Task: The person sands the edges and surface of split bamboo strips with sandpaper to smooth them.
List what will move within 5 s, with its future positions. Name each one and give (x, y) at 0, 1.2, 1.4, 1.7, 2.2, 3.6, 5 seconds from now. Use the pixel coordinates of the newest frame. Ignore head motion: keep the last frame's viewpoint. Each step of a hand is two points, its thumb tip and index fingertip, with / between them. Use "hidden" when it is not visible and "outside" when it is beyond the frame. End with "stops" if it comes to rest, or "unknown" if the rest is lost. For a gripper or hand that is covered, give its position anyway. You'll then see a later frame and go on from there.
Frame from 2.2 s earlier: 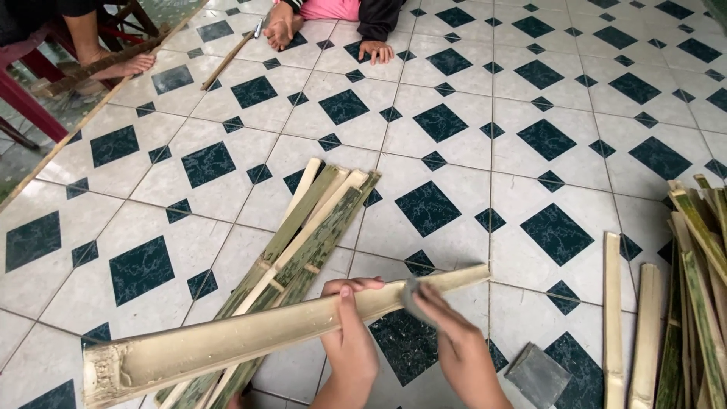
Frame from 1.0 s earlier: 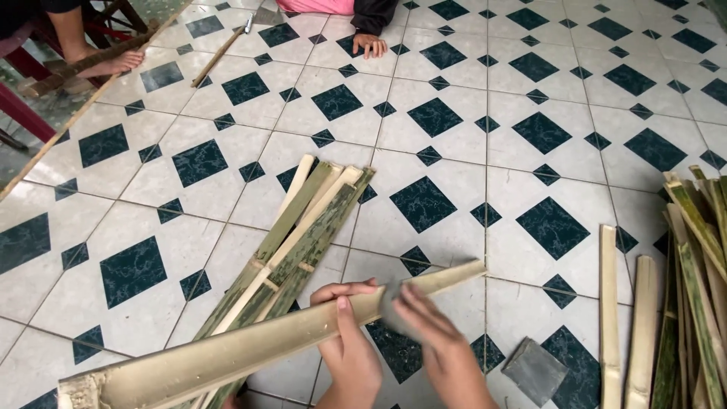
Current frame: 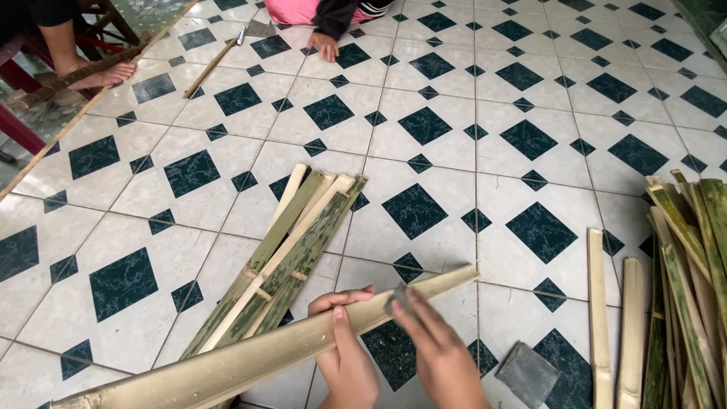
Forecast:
pale split bamboo strip: (293, 341) (300, 354) (303, 354) (312, 342) (285, 373) (319, 328) (309, 300)
folded gray sandpaper piece: (399, 302) (400, 302) (399, 307) (400, 308) (399, 338) (404, 332) (387, 326)
left hand: (338, 310)/(345, 296) (354, 314)/(360, 303) (347, 308)/(359, 311) (342, 306)/(362, 308) (288, 337)/(323, 365) (323, 307)/(327, 329) (290, 275)/(338, 290)
right hand: (424, 341)/(396, 302) (421, 336)/(400, 291) (415, 326)/(397, 292) (415, 325)/(397, 291) (419, 379)/(393, 342) (423, 358)/(403, 321) (403, 350)/(390, 314)

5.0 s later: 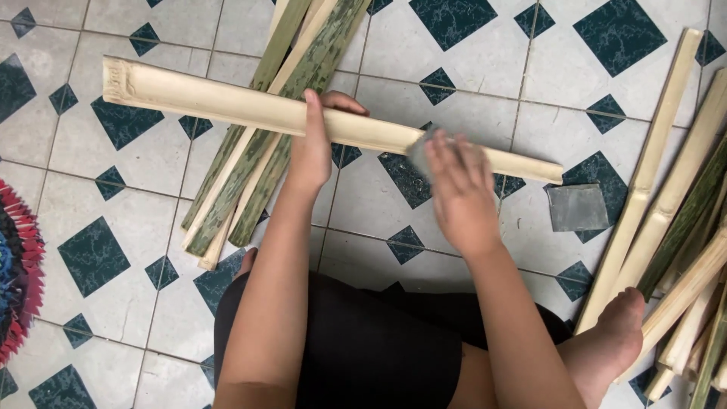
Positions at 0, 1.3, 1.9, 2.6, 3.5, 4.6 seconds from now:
folded gray sandpaper piece: (423, 153) (425, 143) (449, 134) (434, 143) (424, 152) (427, 151)
left hand: (298, 92)/(363, 112) (311, 100)/(361, 111) (309, 97)/(357, 113) stops
right hand: (439, 179)/(427, 140) (445, 177)/(429, 134) (458, 170)/(445, 126) (452, 173)/(442, 128) (425, 176)/(417, 140) (430, 174)/(423, 139)

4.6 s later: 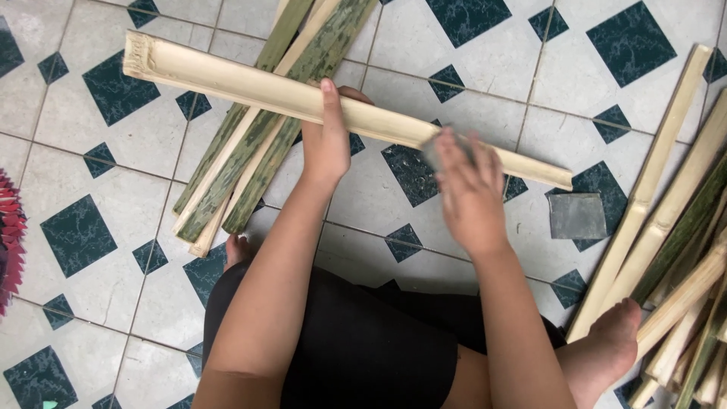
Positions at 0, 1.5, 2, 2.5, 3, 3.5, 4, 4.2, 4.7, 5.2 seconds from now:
pale split bamboo strip: (345, 112) (346, 113) (341, 116) (336, 115) (333, 119) (330, 118) (332, 119) (336, 118) (340, 127) (344, 123)
folded gray sandpaper piece: (440, 150) (449, 146) (427, 154) (439, 150) (424, 160) (434, 154) (435, 153) (418, 160) (436, 151) (422, 155)
left hand: (320, 85)/(367, 103) (333, 82)/(369, 99) (323, 81)/(368, 102) (310, 79)/(364, 100) (302, 74)/(365, 104) (300, 77)/(363, 105) (299, 77)/(361, 107) (303, 74)/(364, 104) (319, 84)/(370, 116) (325, 82)/(372, 109)
right hand: (441, 174)/(436, 138) (446, 171)/(443, 132) (429, 183)/(420, 147) (445, 176)/(438, 139) (430, 188)/(416, 151) (440, 179)/(429, 148) (438, 178)/(431, 146) (427, 183)/(409, 153) (439, 177)/(431, 143) (430, 182)/(418, 149)

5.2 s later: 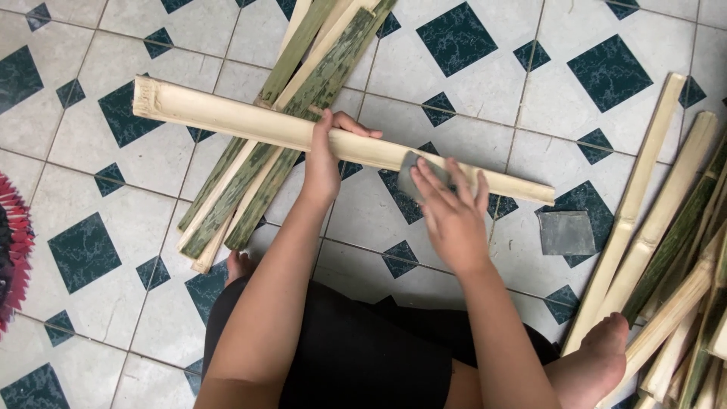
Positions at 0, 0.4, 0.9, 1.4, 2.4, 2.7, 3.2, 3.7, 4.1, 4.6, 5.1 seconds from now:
folded gray sandpaper piece: (413, 175) (435, 169) (441, 166) (431, 167) (430, 166) (424, 166) (444, 162) (424, 169) (429, 167) stops
left hand: (326, 108)/(368, 132) (330, 110)/(370, 134) (340, 114)/(371, 134) (343, 115)/(372, 135) (343, 113)/(372, 135) (342, 114)/(373, 137) (345, 114)/(374, 138) stops
right hand: (421, 200)/(409, 169) (434, 191)/(428, 160) (441, 189)/(440, 156) (433, 193)/(431, 161) (432, 193)/(429, 161) (428, 194)/(423, 164) (444, 185)/(444, 155) (426, 196)/(422, 164) (433, 195)/(426, 164) stops

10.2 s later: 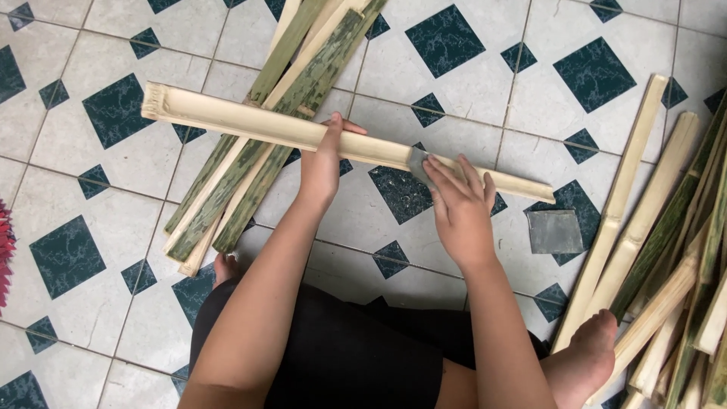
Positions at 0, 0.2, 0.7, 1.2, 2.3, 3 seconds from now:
right hand: (431, 187)/(422, 164) (442, 184)/(438, 160) (429, 190)/(421, 164) (436, 186)/(430, 158) (428, 191)/(421, 165) (433, 194)/(424, 170)

